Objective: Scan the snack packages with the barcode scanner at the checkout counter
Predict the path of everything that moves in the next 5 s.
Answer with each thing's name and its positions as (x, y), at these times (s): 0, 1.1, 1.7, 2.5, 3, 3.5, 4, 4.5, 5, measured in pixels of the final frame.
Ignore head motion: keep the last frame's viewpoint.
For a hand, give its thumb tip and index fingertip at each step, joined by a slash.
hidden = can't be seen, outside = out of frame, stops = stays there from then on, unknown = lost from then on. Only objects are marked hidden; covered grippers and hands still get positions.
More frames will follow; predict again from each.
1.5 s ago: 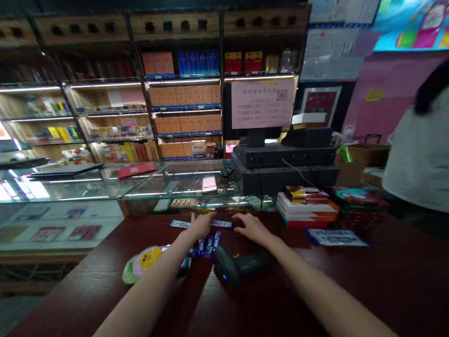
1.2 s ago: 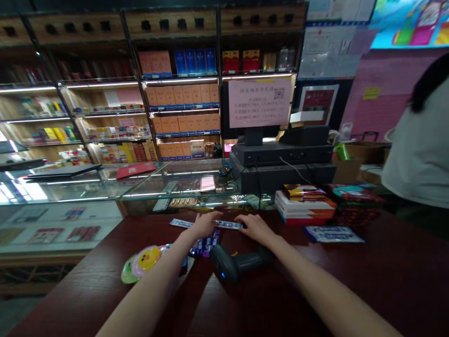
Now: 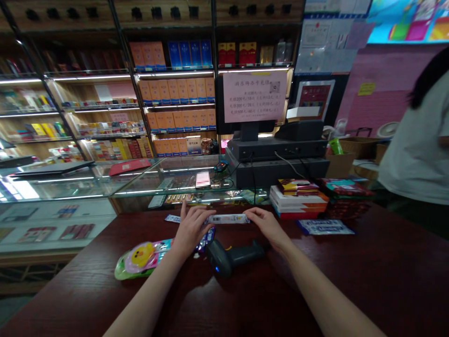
long blue-and-white snack packet: (227, 219) (211, 214) (210, 214) (208, 214) (207, 214) (209, 212) (219, 218) (225, 220) (225, 217)
black handheld barcode scanner: (230, 258) (230, 258) (227, 257) (232, 242) (230, 250) (226, 257) (232, 256) stops
left hand: (212, 224)/(215, 212) (196, 219)/(200, 210) (196, 219)/(198, 211) (194, 218)/(196, 211) (194, 217)/(196, 210) (194, 218)/(197, 210) (202, 219)/(205, 213) (206, 221)/(210, 214) (206, 221)/(207, 211)
right hand: (245, 212)/(244, 216) (243, 263)/(232, 229) (241, 265)/(229, 250) (242, 255)/(233, 239) (242, 264)/(232, 246) (237, 272)/(228, 249) (245, 214)/(242, 215) (241, 214)/(241, 219) (245, 212)/(245, 213)

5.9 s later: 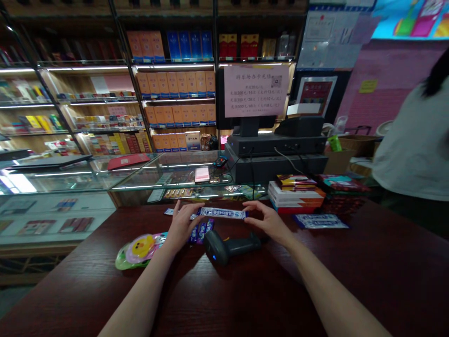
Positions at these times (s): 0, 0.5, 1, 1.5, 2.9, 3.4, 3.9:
long blue-and-white snack packet: (223, 213) (240, 215) (284, 218) (319, 220) stops
left hand: (202, 216)/(204, 206) (220, 217)/(223, 206) (263, 220)/(267, 211) (297, 223)/(301, 214) (301, 219)/(299, 211) stops
right hand: (246, 218)/(243, 205) (268, 223)/(260, 209) (312, 226)/(306, 215) (346, 226)/(341, 215) (344, 218)/(341, 211) (343, 218)/(342, 213) (351, 221)/(346, 214)

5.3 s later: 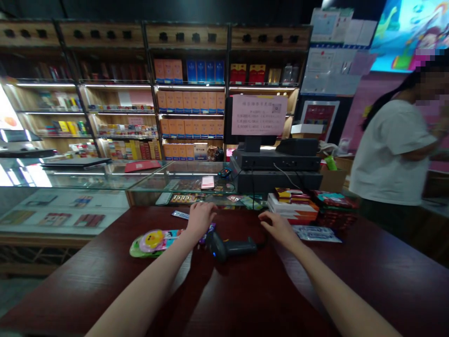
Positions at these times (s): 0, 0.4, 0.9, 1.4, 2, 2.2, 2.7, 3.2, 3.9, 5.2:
long blue-and-white snack packet: (182, 215) (182, 215) (192, 218) (212, 216) (228, 220) (227, 220) (227, 214) (228, 214) (227, 216) (202, 204)
left hand: (214, 214)/(216, 210) (194, 215)/(196, 212) (183, 219)/(191, 218) (202, 217)/(209, 210) (213, 221)/(224, 213) (212, 222)/(223, 213) (211, 218)/(217, 208) (213, 216)/(218, 206) (213, 217)/(217, 209) (190, 208)/(192, 202)
right hand: (263, 222)/(258, 219) (240, 220)/(235, 218) (227, 220)/(222, 219) (232, 220)/(228, 219) (241, 223)/(236, 216) (242, 223)/(236, 217) (244, 218)/(242, 211) (243, 213)/(243, 214) (241, 215)/(241, 215) (241, 252)/(228, 237)

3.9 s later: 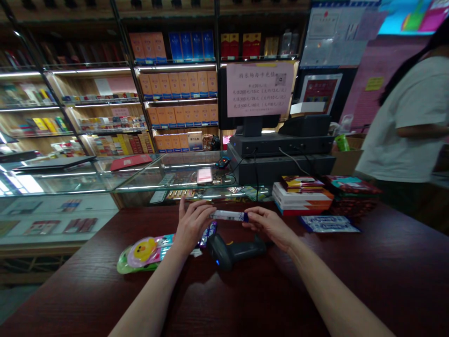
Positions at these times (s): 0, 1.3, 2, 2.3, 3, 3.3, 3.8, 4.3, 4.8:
long blue-and-white snack packet: (229, 216) (188, 208) (187, 210) (187, 210) (190, 210) (193, 209) (220, 214) (242, 221) (241, 219)
black handheld barcode scanner: (232, 253) (229, 249) (237, 228) (237, 229) (229, 248) (228, 249) (232, 249) stops
left hand: (213, 218)/(216, 210) (184, 210)/(186, 202) (186, 210)/(188, 203) (187, 210)/(187, 204) (186, 210)/(188, 203) (187, 210)/(189, 203) (201, 213)/(204, 206) (215, 218)/(219, 212) (217, 219)/(221, 212)
right hand: (246, 214)/(246, 213) (249, 257)/(232, 240) (247, 242)/(237, 225) (247, 244)/(239, 226) (244, 263)/(231, 237) (243, 264)/(231, 239) (244, 214)/(240, 214) (246, 211)/(244, 215) (248, 213)/(245, 212)

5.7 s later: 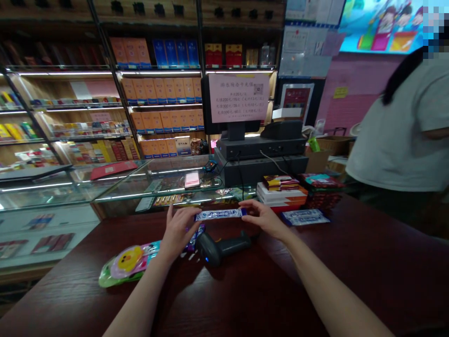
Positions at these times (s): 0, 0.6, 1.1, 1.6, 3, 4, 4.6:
long blue-and-white snack packet: (220, 214) (237, 212) (279, 217) (300, 216) (302, 216) (299, 217) (306, 216)
left hand: (199, 221)/(200, 212) (217, 217)/(222, 206) (263, 223)/(268, 213) (283, 224)/(288, 211) (289, 225)/(289, 212) (265, 216)/(266, 207) (219, 208)/(220, 205)
right hand: (242, 218)/(239, 205) (266, 220)/(259, 207) (311, 225)/(303, 214) (331, 223)/(323, 213) (330, 220)/(323, 211) (315, 220)/(307, 212) (273, 217)/(267, 211)

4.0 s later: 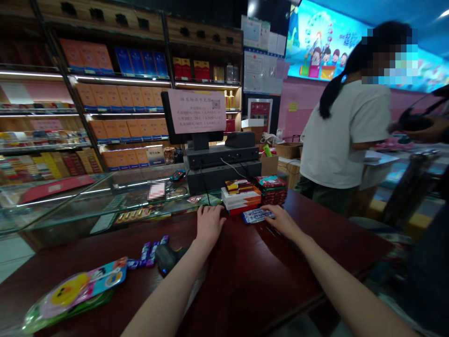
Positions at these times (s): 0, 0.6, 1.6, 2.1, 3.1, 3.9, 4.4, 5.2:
small purple candy bar: (163, 242) (163, 242) (163, 242) (163, 242) (168, 241) (176, 229) stops
left hand: (223, 219)/(224, 210) (179, 217)/(180, 214) (156, 238)/(158, 232) (155, 242)/(165, 238) (160, 247)/(165, 231) (162, 233)/(158, 221) (161, 232)/(162, 223) (161, 233)/(160, 226)
right hand: (266, 217)/(260, 210) (232, 219)/(227, 214) (190, 229)/(183, 226) (189, 233)/(182, 231) (191, 232)/(184, 231) (186, 230)/(180, 222) (184, 227)/(182, 224) (184, 226)/(181, 216)

